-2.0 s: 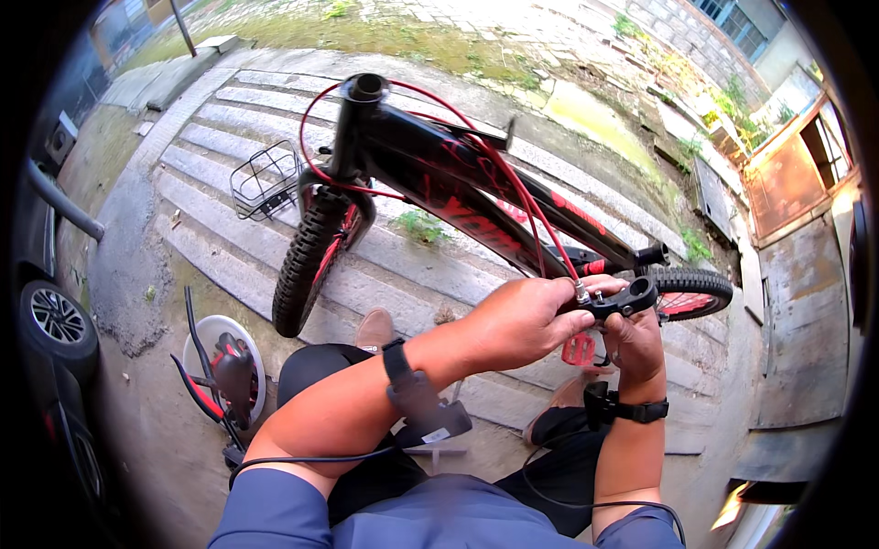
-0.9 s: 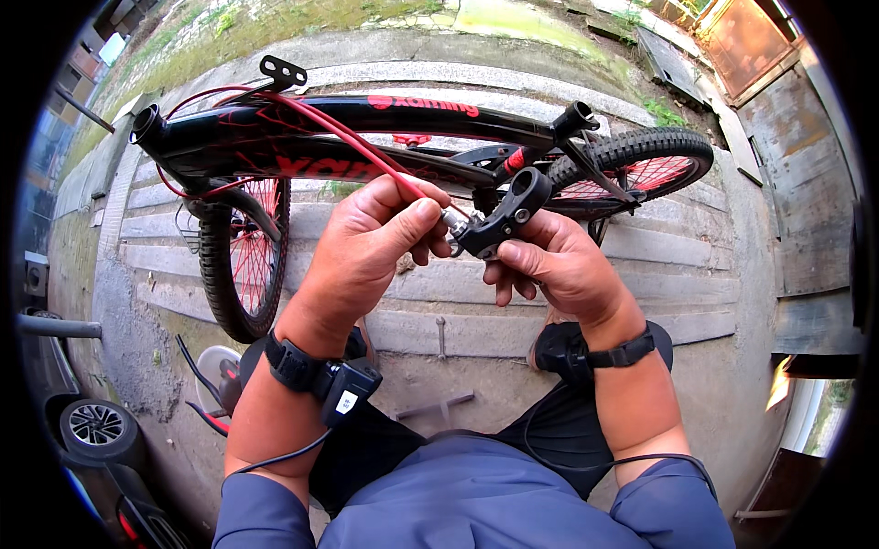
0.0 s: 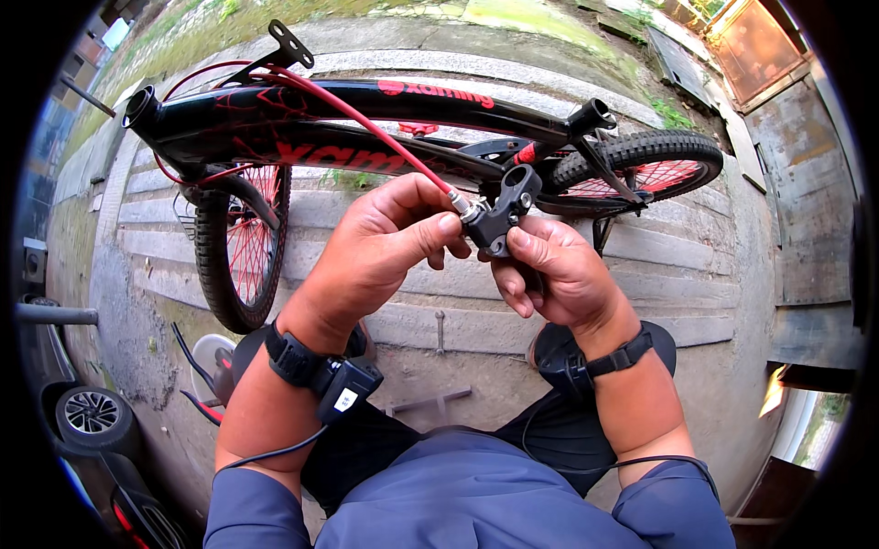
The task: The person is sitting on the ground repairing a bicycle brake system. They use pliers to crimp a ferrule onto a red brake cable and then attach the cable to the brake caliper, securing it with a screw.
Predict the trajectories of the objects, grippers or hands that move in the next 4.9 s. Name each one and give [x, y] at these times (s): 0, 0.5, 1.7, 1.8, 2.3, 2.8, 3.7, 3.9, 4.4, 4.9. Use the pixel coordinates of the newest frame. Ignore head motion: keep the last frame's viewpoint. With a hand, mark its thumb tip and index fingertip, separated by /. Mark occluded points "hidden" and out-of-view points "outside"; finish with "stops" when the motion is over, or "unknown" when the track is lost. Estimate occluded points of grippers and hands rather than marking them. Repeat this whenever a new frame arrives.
black brake lever: [497, 222] [485, 229] [486, 221] [485, 221] [489, 212] [479, 227] [482, 224] [489, 219] [486, 208] [484, 217]
red brake cable: [368, 126] [361, 127] [361, 127] [361, 128] [349, 123] [350, 118] [344, 123] [348, 119] [346, 118] [347, 129]
black slotted metal bracket: [288, 45] [289, 47] [283, 44] [281, 44] [271, 41] [264, 38] [242, 51] [251, 47] [239, 49] [232, 60]
left hand: [455, 219]/[466, 201] [452, 224]/[469, 199] [444, 205]/[459, 197] [444, 205]/[457, 198] [440, 191]/[444, 192] [444, 185]/[436, 201] [443, 190]/[437, 197] [447, 192]/[441, 198] [441, 193]/[441, 196] [442, 202]/[442, 205]
right hand: [517, 227]/[485, 242] [513, 230]/[482, 276] [501, 226]/[479, 262] [502, 228]/[478, 263] [483, 242]/[488, 227] [490, 239]/[494, 212] [489, 240]/[492, 217] [490, 241]/[494, 226] [483, 232]/[487, 223] [497, 227]/[481, 247]

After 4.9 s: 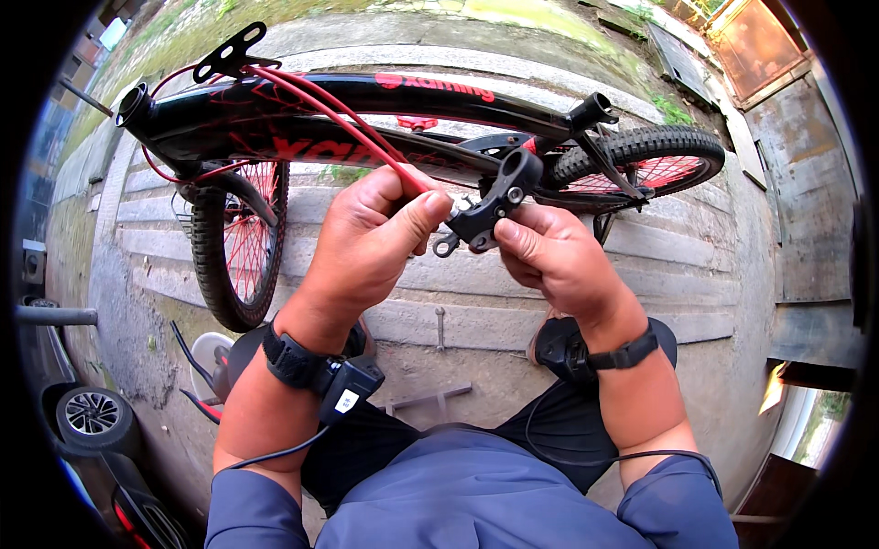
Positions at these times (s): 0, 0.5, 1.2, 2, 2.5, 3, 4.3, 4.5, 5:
left hand: [444, 197]/[444, 200] [443, 189]/[442, 186] [453, 200]/[463, 187] [451, 199]/[460, 179] [449, 198]/[460, 178] [452, 197]/[460, 179] [447, 194]/[457, 176] [447, 197]/[457, 179] [440, 180]/[450, 183]
right hand: [500, 222]/[483, 242] [486, 235]/[486, 215] [494, 228]/[484, 213] [493, 228]/[487, 206] [488, 226]/[486, 206] [490, 226]/[486, 208] [487, 227]/[479, 205] stops

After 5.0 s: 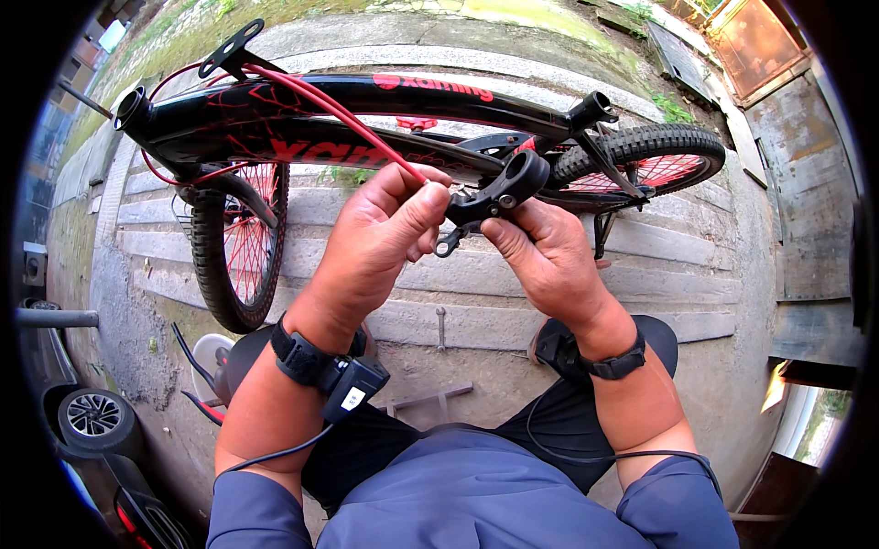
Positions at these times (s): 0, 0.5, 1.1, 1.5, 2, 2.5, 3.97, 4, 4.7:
black brake lever: [488, 200] [477, 211] [474, 201] [467, 216] [463, 252] [454, 240] [491, 208] [491, 213] [496, 208]
black slotted metal bracket: [231, 49] [234, 52] [215, 60] [221, 61] [225, 62] [222, 61] [222, 57] [222, 57] [230, 58]
left hand: [436, 181]/[447, 184] [431, 189]/[436, 189] [430, 182]/[437, 182] [436, 188]/[445, 184] [439, 200]/[445, 190] [439, 192]/[443, 185] [438, 193]/[447, 184] [437, 192]/[447, 184] [446, 195]/[455, 187]
right hand: [483, 229]/[475, 207] [493, 219]/[471, 240] [474, 247]/[505, 174] [476, 241]/[481, 181] [493, 236]/[453, 239] [472, 259]/[471, 193] [493, 231]/[534, 172] [490, 239]/[542, 166] [517, 216]/[523, 176]

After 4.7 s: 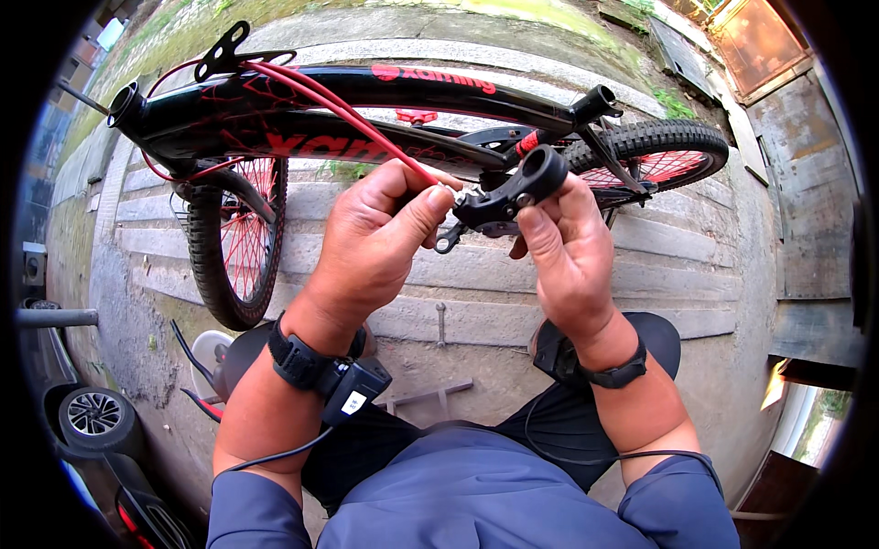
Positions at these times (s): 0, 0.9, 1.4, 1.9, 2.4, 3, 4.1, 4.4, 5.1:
black brake lever: [497, 203] [476, 210] [464, 229] [468, 261] [463, 245] [472, 256] [467, 232] [467, 223] [464, 224]
black slotted metal bracket: [222, 52] [226, 53] [231, 47] [230, 53] [226, 51] [243, 44] stops
left hand: [446, 191]/[455, 182] [448, 197]/[457, 189] [448, 198]/[457, 190] [448, 204]/[455, 197] [450, 196]/[457, 190] [449, 192]/[462, 186] [445, 202]/[449, 201] stops
right hand: [519, 212]/[525, 170] [472, 257]/[498, 179] [475, 248]/[465, 223] [507, 223]/[453, 254] [497, 229]/[467, 211] [505, 227]/[461, 228] [487, 245]/[453, 212] [475, 254]/[467, 194] [473, 257]/[467, 196]

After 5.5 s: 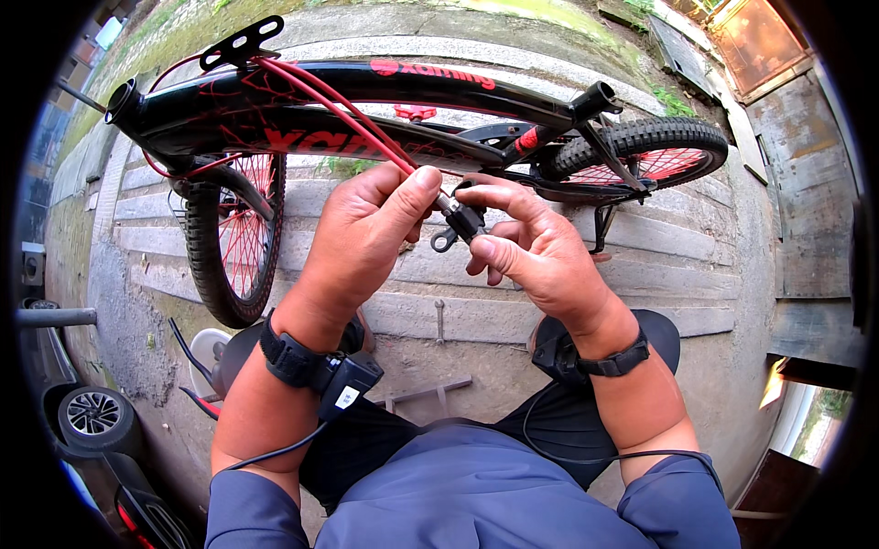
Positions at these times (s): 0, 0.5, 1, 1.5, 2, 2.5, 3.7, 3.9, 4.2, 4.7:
left hand: [431, 176]/[439, 197] [443, 187]/[441, 195] [443, 203]/[445, 195] [444, 207]/[448, 202] [445, 203]/[446, 194] [445, 203]/[448, 195] [441, 192]/[440, 187] [441, 192]/[444, 188] [442, 190]/[445, 186] [434, 186]/[436, 181]
right hand: [476, 247]/[461, 199] [478, 245]/[463, 199] [479, 244]/[462, 203] [482, 241]/[458, 209] [492, 237]/[469, 205] [496, 227]/[463, 208] [449, 224]/[466, 195] [449, 218]/[463, 192] [450, 217]/[465, 187] [449, 227]/[453, 183]

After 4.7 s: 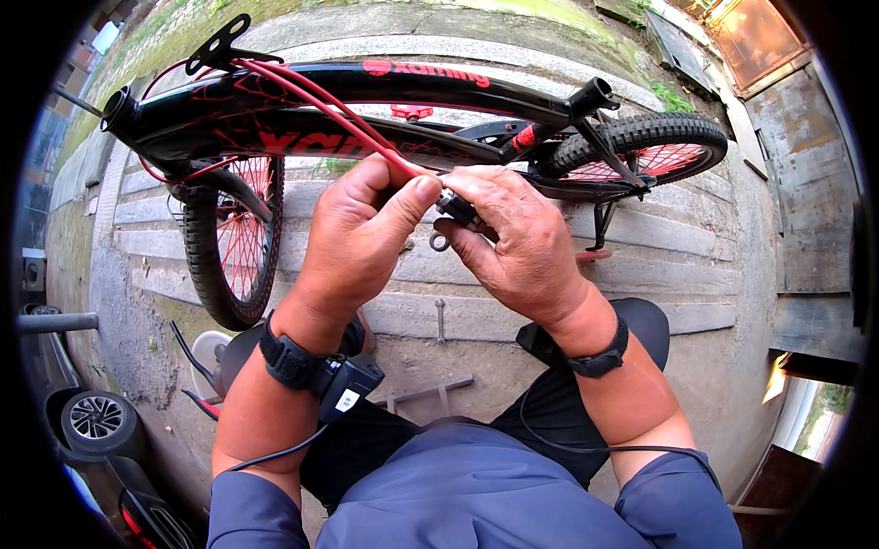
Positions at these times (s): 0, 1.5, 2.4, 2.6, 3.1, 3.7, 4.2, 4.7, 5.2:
left hand: [430, 186]/[432, 181] [442, 206]/[454, 176] [442, 204]/[449, 173] [440, 206]/[448, 177] [439, 206]/[446, 174] [438, 203]/[442, 179] [424, 190]/[429, 180] stops

